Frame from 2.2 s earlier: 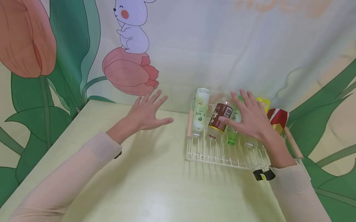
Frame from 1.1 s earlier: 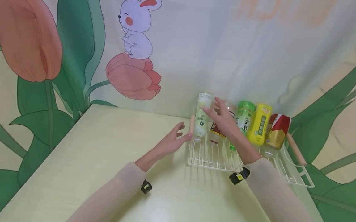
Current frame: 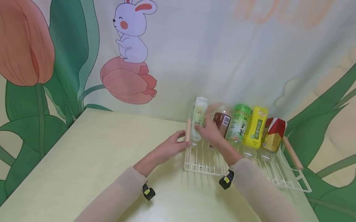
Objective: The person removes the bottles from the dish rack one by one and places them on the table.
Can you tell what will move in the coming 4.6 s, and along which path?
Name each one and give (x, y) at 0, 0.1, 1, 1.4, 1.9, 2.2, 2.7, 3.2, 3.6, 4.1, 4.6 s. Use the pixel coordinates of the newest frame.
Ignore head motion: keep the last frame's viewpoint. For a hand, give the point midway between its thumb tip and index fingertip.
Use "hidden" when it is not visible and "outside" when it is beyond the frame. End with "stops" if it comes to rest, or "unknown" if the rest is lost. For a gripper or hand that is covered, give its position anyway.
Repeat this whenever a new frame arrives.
white and pale green bottle: (199, 120) (199, 120) (199, 120) (199, 120) (200, 119) (200, 118) (196, 118) (187, 129) (190, 134) (186, 127) (183, 129)
left hand: (188, 134) (189, 134) (190, 134) (189, 133) (190, 133) (188, 132) (182, 120) (182, 125) (184, 132) (182, 127) (180, 128)
right hand: (199, 116) (199, 116) (197, 118) (199, 118) (199, 117) (198, 119) (197, 122) (188, 128) (189, 132) (187, 127) (185, 128)

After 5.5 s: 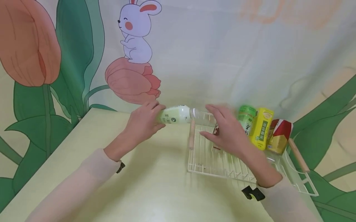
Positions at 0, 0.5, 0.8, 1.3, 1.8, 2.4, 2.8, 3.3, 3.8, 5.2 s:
white and pale green bottle: (171, 115) (131, 104) (116, 105) (105, 114) (103, 114) stops
brown-labeled bottle: (216, 133) (216, 133) (216, 133) (222, 128) (219, 126) (218, 125) (219, 126) (219, 126) stops
left hand: (166, 117) (135, 109) (122, 108) (111, 115) (110, 114) (109, 115) (109, 115) (109, 116) (106, 113) (194, 116)
right hand: (202, 119) (226, 117) (225, 122) (219, 124) (217, 125) (215, 126) (216, 126) (216, 127) (215, 126) (206, 125)

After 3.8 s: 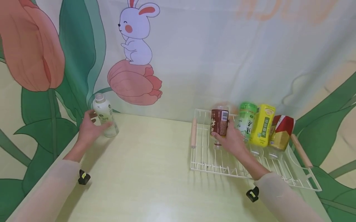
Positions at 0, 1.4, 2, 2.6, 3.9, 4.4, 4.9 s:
brown-labeled bottle: (219, 123) (209, 120) (201, 130) (200, 131) (173, 120) (154, 109) (141, 110)
left hand: (109, 115) (194, 114) (194, 125) (193, 127) (171, 119) (157, 111) (146, 110)
right hand: (216, 124) (207, 123) (199, 127) (197, 129) (208, 120) (237, 118) (241, 119)

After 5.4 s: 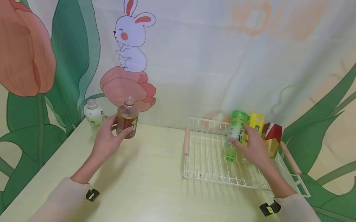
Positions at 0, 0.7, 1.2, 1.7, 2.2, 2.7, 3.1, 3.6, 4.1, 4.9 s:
brown-labeled bottle: (127, 120) (120, 123) (120, 126) (119, 128) stops
left hand: (132, 120) (124, 123) (124, 126) (123, 128) (122, 129) (122, 130) (121, 131) (122, 130) (122, 131) (120, 134)
right hand: (232, 131) (230, 132) (230, 134) (230, 134) (229, 134) (229, 132) (228, 133) (226, 134) stops

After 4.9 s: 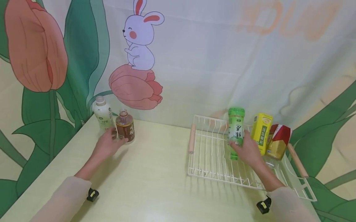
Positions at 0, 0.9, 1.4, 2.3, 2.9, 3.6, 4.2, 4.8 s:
green tea bottle: (236, 132) (228, 127) (210, 129) (197, 139) (182, 130) (152, 128) (147, 128) (145, 128)
left hand: (126, 131) (151, 126) (191, 125) (191, 136) (178, 129) (153, 128) (148, 128) (146, 128)
right hand: (231, 134) (226, 132) (213, 134) (199, 138) (212, 130) (251, 128) (260, 131) (255, 133)

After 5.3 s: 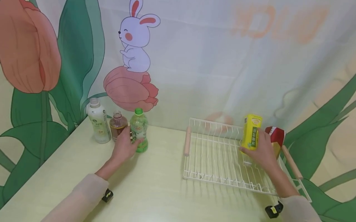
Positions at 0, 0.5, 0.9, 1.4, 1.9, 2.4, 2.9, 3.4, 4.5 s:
yellow-labeled bottle: (251, 134) (249, 135) (248, 135) (247, 135) (248, 134) (251, 127) (233, 124) (218, 137) (209, 140)
left hand: (142, 131) (141, 132) (141, 131) (141, 131) (140, 133) (140, 143) (177, 139) (204, 135) (197, 137)
right hand: (243, 136) (243, 137) (243, 141) (243, 142) (243, 141) (247, 135) (231, 133) (216, 141) (207, 139)

